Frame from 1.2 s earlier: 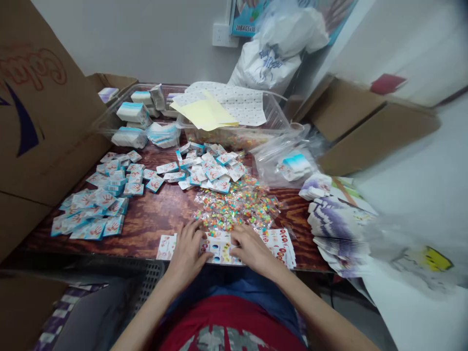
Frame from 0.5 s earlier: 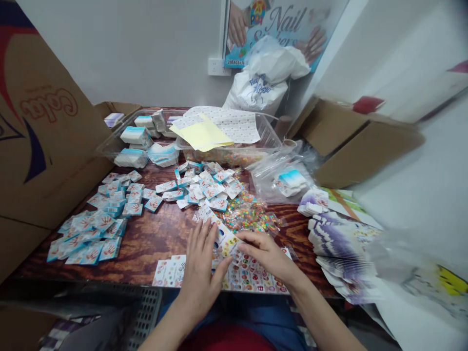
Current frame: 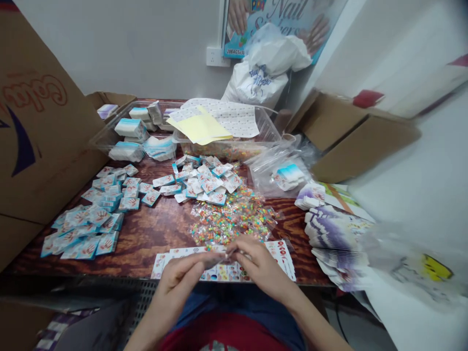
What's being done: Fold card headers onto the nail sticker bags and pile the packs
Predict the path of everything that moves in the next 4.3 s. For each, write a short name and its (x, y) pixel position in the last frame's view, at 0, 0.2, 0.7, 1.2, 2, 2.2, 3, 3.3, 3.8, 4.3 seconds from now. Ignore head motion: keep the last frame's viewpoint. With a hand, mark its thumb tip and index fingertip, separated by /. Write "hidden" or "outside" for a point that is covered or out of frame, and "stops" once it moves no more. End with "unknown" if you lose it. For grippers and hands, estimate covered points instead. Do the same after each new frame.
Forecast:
nail sticker strip: (210, 258) (212, 279) (220, 281) (213, 248) (227, 240) (236, 246) (220, 227) (225, 235) hidden hidden
small blue and white card pack: hidden hidden hidden hidden hidden hidden (198, 228) (208, 240) (216, 243) (224, 241)
left hand: (202, 258)/(216, 255) (216, 263)/(225, 254) (215, 259)/(218, 273) (216, 244)/(219, 256) (227, 253)/(232, 257) (207, 235)/(215, 223) (206, 240)/(198, 221) (211, 250)/(212, 229) (209, 252)/(218, 234) (225, 249)/(225, 230)
right hand: (233, 253)/(225, 257) (229, 270)/(226, 277) (218, 283)/(225, 289) (238, 235)/(237, 236) (228, 247)/(226, 239) (236, 248)/(241, 248) (221, 224)/(227, 226) (222, 237)/(229, 238) (224, 241)/(228, 245) (228, 235)/(225, 242)

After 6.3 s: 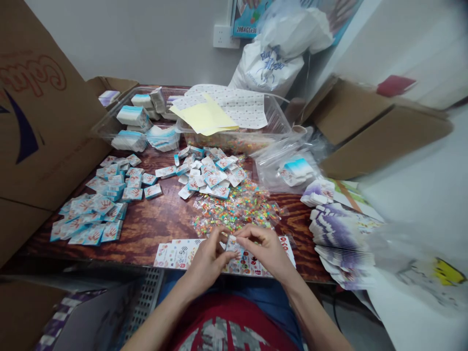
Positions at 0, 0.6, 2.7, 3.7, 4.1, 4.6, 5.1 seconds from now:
small blue and white card pack: (233, 248) (224, 242) hidden hidden hidden hidden hidden
nail sticker strip: hidden hidden hidden (225, 257) (224, 257) (228, 230) (227, 260)
left hand: (235, 253)/(231, 233) (218, 237)/(221, 220) (96, 181)/(97, 183) (217, 258)/(220, 246) (213, 243)/(216, 247) (224, 245)/(227, 219) (205, 237)/(224, 245)
right hand: (237, 238)/(237, 247) (232, 236)/(227, 230) outside (237, 253)/(242, 255) (239, 248)/(235, 254) (240, 242)/(231, 239) (237, 233)/(229, 240)

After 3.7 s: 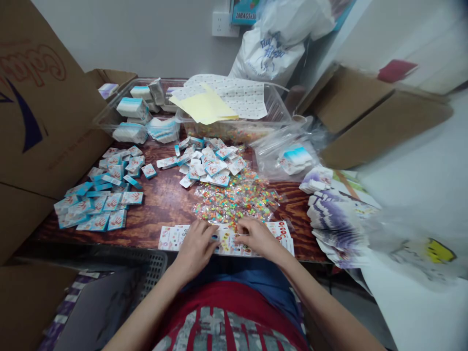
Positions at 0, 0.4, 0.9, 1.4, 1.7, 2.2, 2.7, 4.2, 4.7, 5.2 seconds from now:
nail sticker strip: (225, 240) (225, 238) (228, 210) (227, 237) (220, 250) (223, 228) (199, 224) (218, 147) (210, 170) (206, 158)
heap of open card packs: (208, 162) (208, 162) (208, 162) (208, 162) (208, 162) (208, 162) (208, 162) (206, 162) (206, 184) (205, 184)
left hand: (218, 240)/(221, 230) (214, 225)/(217, 229) (224, 224)/(226, 199) (206, 215)/(224, 224) (221, 222)/(229, 232) (218, 216)/(217, 224) (202, 217)/(207, 223) unknown
right hand: (237, 236)/(242, 237) (239, 230)/(235, 235) (239, 220)/(231, 219) (236, 214)/(229, 220) (225, 224)/(221, 227) (227, 229)/(230, 234) (218, 217)/(217, 221) (219, 144)/(224, 146) (212, 164)/(215, 164) (207, 154)/(210, 154)

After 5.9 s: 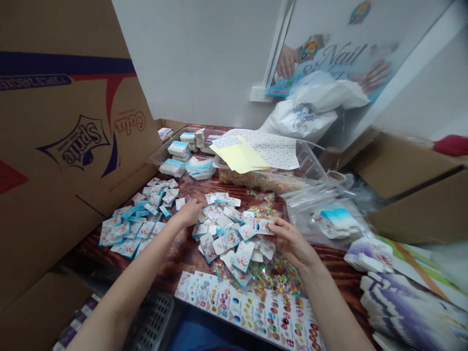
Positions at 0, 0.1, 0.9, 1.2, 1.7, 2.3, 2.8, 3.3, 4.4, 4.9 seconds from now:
nail sticker strip: (264, 226) (266, 229) (257, 268) (253, 289) hidden hidden hidden hidden hidden hidden
small blue and white card pack: hidden hidden (229, 248) (226, 255) (245, 281) (257, 283) (256, 281) (253, 274) (261, 300) (262, 306)
left hand: (197, 215)/(207, 208) (195, 211)/(204, 207) (243, 257)/(243, 251) (243, 273)/(241, 263) (256, 303)/(254, 300) (262, 296)/(259, 302) (262, 297)/(265, 302) (256, 283)/(252, 261) (255, 288)/(253, 274) (255, 295)/(257, 276)
right hand: (268, 225)/(268, 225) (271, 229)/(271, 228) (245, 284)/(230, 271) (259, 293)/(258, 296) (257, 283)/(261, 289) (263, 292)/(268, 291) (265, 282)/(266, 291) (262, 272)/(259, 278) (264, 282)/(264, 286) (265, 288)/(267, 295)

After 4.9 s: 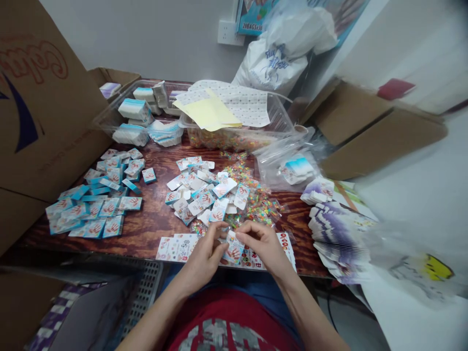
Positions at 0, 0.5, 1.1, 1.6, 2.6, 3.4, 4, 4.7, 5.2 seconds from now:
small blue and white card pack: (234, 249) (230, 249) (163, 201) (129, 202) stops
nail sticker strip: hidden hidden (220, 253) (216, 252) (238, 256) (238, 241) (227, 229) (228, 232) (230, 237)
tiny bag of colorful beads: hidden hidden hidden hidden hidden hidden (263, 220) (258, 221) (233, 240)
left hand: (228, 242)/(229, 226) (223, 242)/(229, 227) (160, 204)/(159, 191) (193, 216)/(197, 207) (222, 236)/(236, 243) (242, 246)/(244, 257) (230, 229)/(226, 244) (235, 234)/(231, 244) (234, 242)/(232, 255)
right hand: (236, 234)/(238, 239) (238, 239)/(231, 236) (235, 241)/(232, 240) (228, 249)/(234, 250) (252, 236)/(239, 241) (253, 228)/(249, 236) (262, 217)/(263, 219) (260, 221)/(263, 221) (232, 238)/(235, 237)

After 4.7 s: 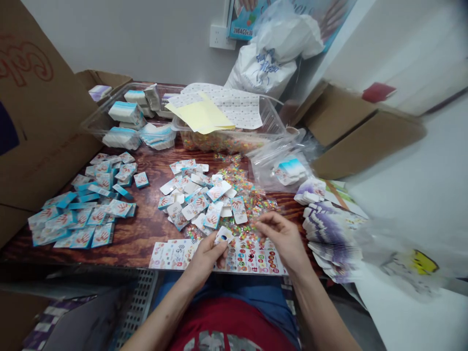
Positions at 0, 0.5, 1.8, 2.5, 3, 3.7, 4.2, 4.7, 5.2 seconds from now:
nail sticker strip: (223, 237) (225, 242) (230, 230) hidden hidden hidden hidden hidden hidden
small blue and white card pack: hidden hidden (218, 235) (223, 243) (223, 237) (226, 241) (229, 245) (226, 257) hidden
tiny bag of colorful beads: (253, 224) (229, 245) hidden hidden hidden hidden hidden hidden hidden
left hand: (231, 239)/(226, 249) (230, 247)/(228, 260) (212, 242)/(221, 223) (214, 251)/(226, 232) (220, 241)/(222, 228) (229, 242)/(227, 229) (227, 247)/(223, 224) (227, 251)/(228, 239) (116, 201)/(96, 183)
right hand: (255, 224)/(258, 224) (228, 243)/(231, 241) (230, 233)/(238, 238) (229, 239)/(234, 246) (224, 229)/(223, 236) (230, 226)/(228, 224) (229, 229)/(234, 231) (230, 241)/(230, 248) (239, 253)/(239, 251)

